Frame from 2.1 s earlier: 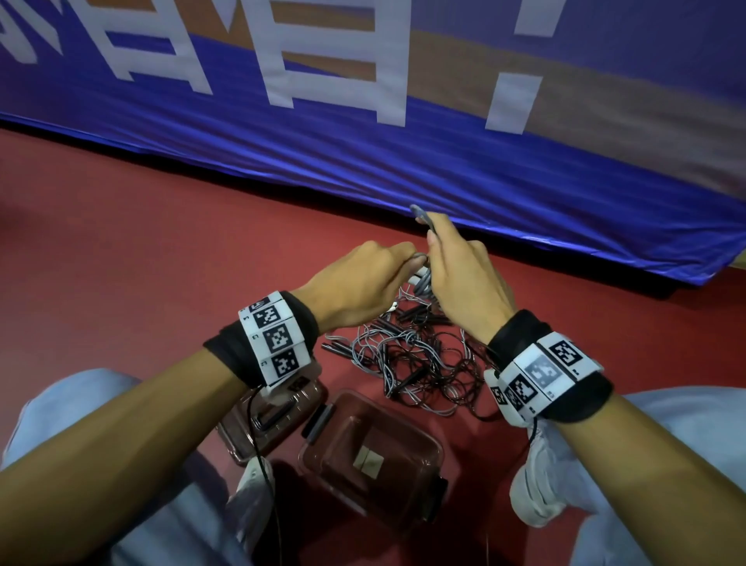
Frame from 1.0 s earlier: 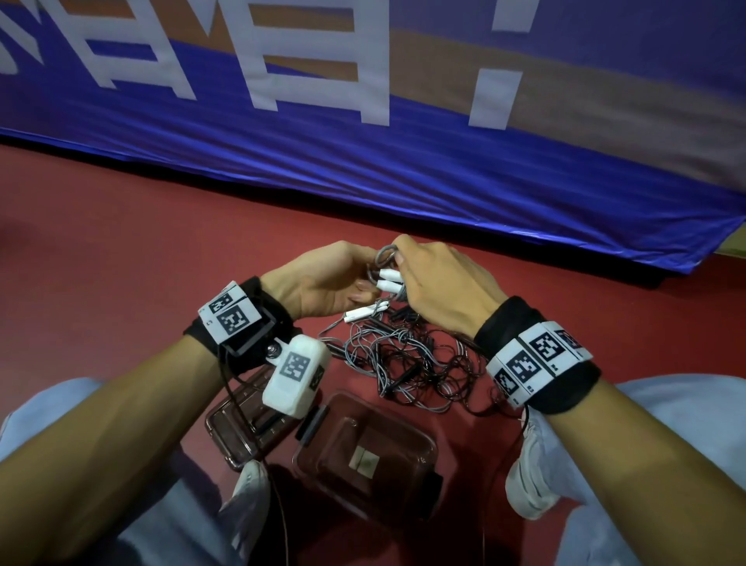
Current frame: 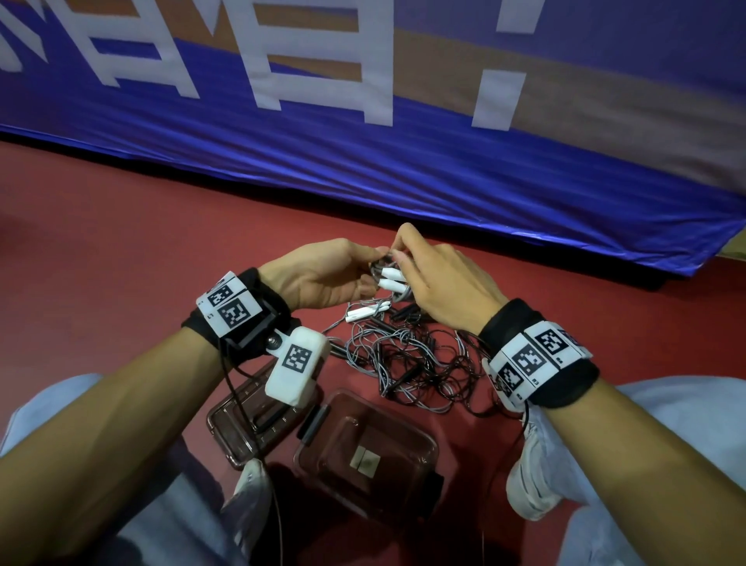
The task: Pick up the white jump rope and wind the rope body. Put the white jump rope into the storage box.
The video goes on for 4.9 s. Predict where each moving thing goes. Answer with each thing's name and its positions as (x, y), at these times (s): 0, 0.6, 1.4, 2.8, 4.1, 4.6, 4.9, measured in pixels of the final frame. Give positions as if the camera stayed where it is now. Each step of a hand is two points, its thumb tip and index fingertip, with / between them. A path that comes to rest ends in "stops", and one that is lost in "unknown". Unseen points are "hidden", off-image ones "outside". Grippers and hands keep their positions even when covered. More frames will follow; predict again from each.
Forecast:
white-handled jump rope with gray cord: (395, 281) (395, 279) (400, 285) (360, 444) (340, 431) (338, 437) (338, 440)
black-handled jump rope with gray cord: (404, 378) (404, 378) (404, 378) (404, 378) (404, 378) (404, 378) (383, 361)
left hand: (383, 258)/(392, 260) (384, 248)/(389, 259) (386, 221)/(362, 233) (347, 387)/(338, 398) (331, 463)/(335, 451) (349, 408)/(334, 416) (346, 412)/(332, 415)
right hand: (395, 254)/(400, 257) (398, 255)/(405, 265) (391, 239)/(396, 248) (333, 424)/(349, 425) (346, 426)/(346, 446) (373, 383)/(370, 383) (374, 387)/(375, 383)

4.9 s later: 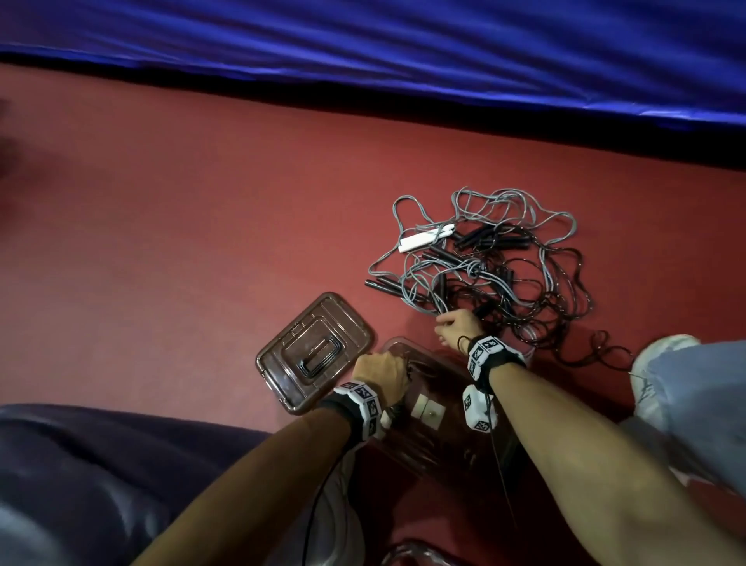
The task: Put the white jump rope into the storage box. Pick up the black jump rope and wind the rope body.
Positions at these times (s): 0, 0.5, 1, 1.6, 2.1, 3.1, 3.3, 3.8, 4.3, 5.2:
black-handled jump rope with gray cord: (449, 301) (404, 228) (547, 40) (591, 50) (701, 67) (649, 108) (663, 73) outside outside (627, 129)
left hand: (407, 366)/(391, 367) (416, 280)/(393, 250) (581, 50)/(529, 4) (603, 14)/(608, 42) (631, 54)/(577, 96) outside/(532, 20) outside/(529, 15) outside outside/(564, 21) (541, 69)/(475, 86)
right hand: (438, 331)/(438, 325) (428, 176)/(417, 169) outside outside outside/(587, 21) (545, 97)/(546, 153) (555, 66)/(567, 160) (557, 31)/(593, 121) unknown

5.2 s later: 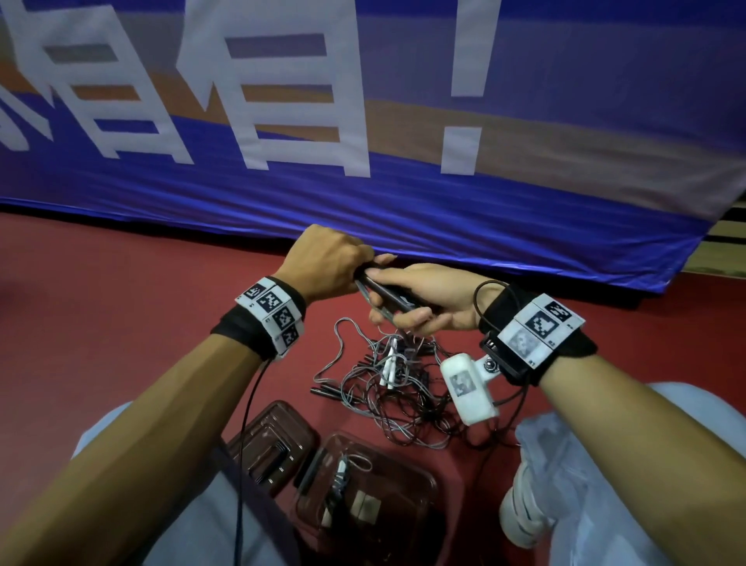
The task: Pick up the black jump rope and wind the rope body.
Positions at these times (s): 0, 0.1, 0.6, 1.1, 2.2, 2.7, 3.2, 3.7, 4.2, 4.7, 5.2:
black-handled jump rope with gray cord: (390, 293) (388, 277) (368, 305) (381, 247) (396, 321) (394, 289) (369, 254) (378, 290) (395, 307) (402, 282) (388, 214)
left hand: (376, 266)/(351, 272) (364, 258)/(345, 266) (342, 296)/(331, 296) (363, 231)/(349, 259) (376, 324)/(353, 325) (369, 300)/(347, 303) (351, 271)/(340, 283) (379, 298)/(360, 303) (383, 301)/(361, 298) (384, 283)/(358, 282) (368, 237)/(346, 253)
right hand: (369, 269)/(377, 300) (377, 245)/(372, 287) (376, 291)/(400, 308) (392, 256)/(401, 269) (384, 310)/(445, 296) (387, 288)/(399, 305) (357, 280)/(368, 306) (374, 297)/(396, 298) (377, 303)/(434, 292) (400, 261)/(428, 277) (386, 225)/(413, 268)

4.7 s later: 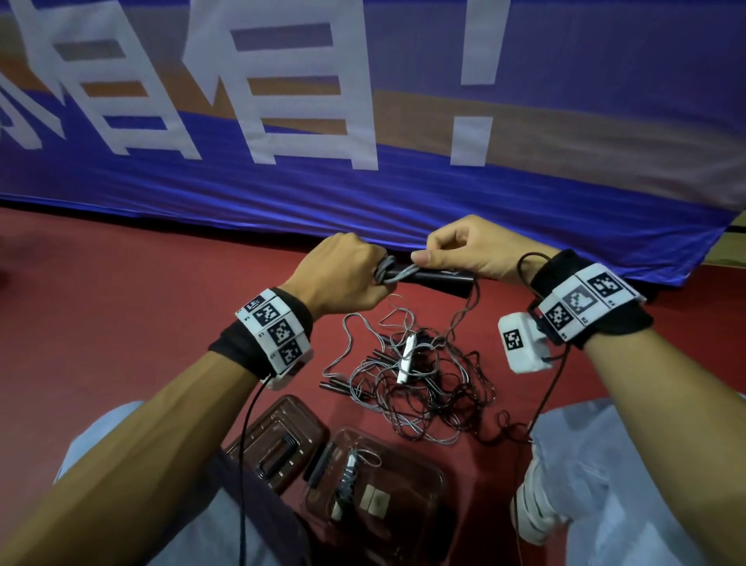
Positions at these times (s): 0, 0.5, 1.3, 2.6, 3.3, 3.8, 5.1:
black-handled jump rope with gray cord: (410, 277) (396, 207) (393, 292) (379, 316) (393, 294) (410, 273) (383, 275)
left hand: (392, 278)/(366, 278) (376, 231)/(353, 248) (397, 299)/(368, 298) (362, 317)/(344, 306) (379, 278)/(344, 273) (400, 273)/(365, 260) (381, 283)/(361, 281)
right hand: (409, 255)/(438, 272) (394, 218)/(422, 263) (394, 298)/(416, 303) (360, 303)/(379, 312) (379, 266)/(381, 303) (402, 233)/(412, 290) (382, 287)/(390, 293)

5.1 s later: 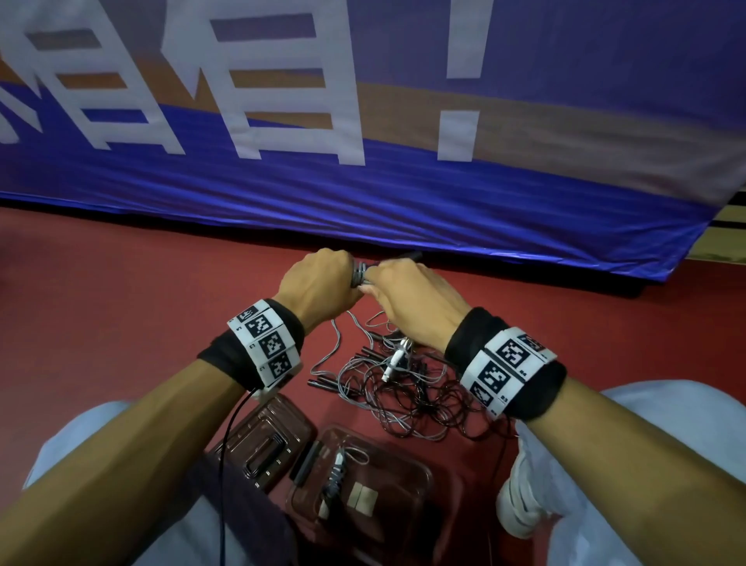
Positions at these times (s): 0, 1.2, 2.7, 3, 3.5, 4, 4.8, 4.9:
black-handled jump rope with gray cord: (364, 273) (369, 318) (326, 177) (347, 180) (233, 140) (299, 174) (389, 223) (364, 201)
second white-handled jump rope with gray cord: (396, 359) (396, 359) (405, 423) (437, 414) (437, 397) (399, 387) (447, 413) (451, 397)
left hand: (363, 281)/(343, 279) (354, 323)/(339, 308) (346, 212)/(372, 215) (365, 218)/(379, 235) (270, 170)/(279, 195) (327, 197)/(337, 207) (394, 252)/(379, 272) (377, 229)/(363, 251)
right hand: (362, 285)/(371, 291) (355, 316)/(408, 296) (368, 201)/(387, 243) (366, 236)/(385, 258) (396, 329)/(408, 345) (376, 242)/(377, 308) (420, 227)/(409, 264) (420, 243)/(425, 281)

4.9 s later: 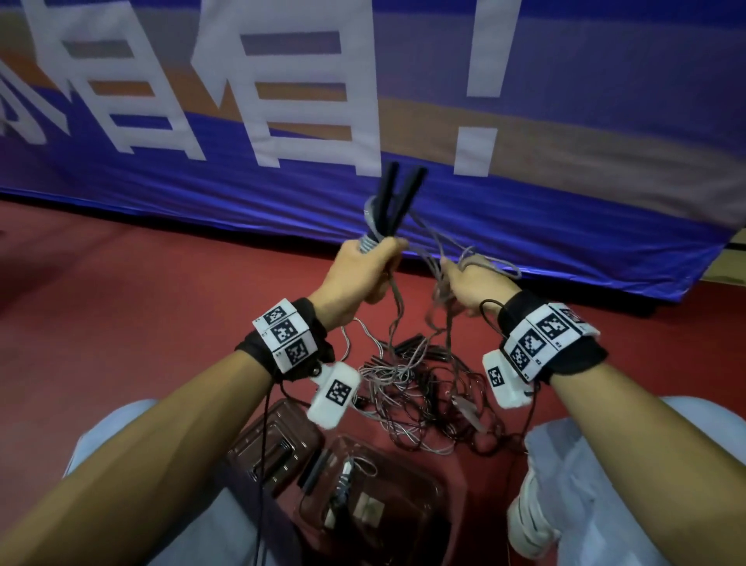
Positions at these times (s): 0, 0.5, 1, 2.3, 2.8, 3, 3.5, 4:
black-handled jump rope with gray cord: (388, 214) (343, 197) (411, 242) (399, 228) (281, 156) (316, 171) (390, 221) (403, 233)
second white-handled jump rope with gray cord: (466, 411) (442, 353) (397, 378) (423, 343) (444, 350) (407, 337) (428, 338) (426, 346)
left hand: (402, 241)/(388, 263) (356, 222)/(337, 250) (415, 269)/(398, 292) (410, 259)/(396, 273) (328, 186)/(322, 210) (343, 204)/(340, 229) (400, 257)/(393, 275) (416, 257)/(396, 281)
right hand: (440, 256)/(443, 293) (453, 234)/(446, 278) (427, 243)/(424, 282) (464, 228)/(450, 260) (447, 281)/(457, 310) (434, 268)/(430, 301) (411, 254)/(426, 293) (413, 246)/(415, 281)

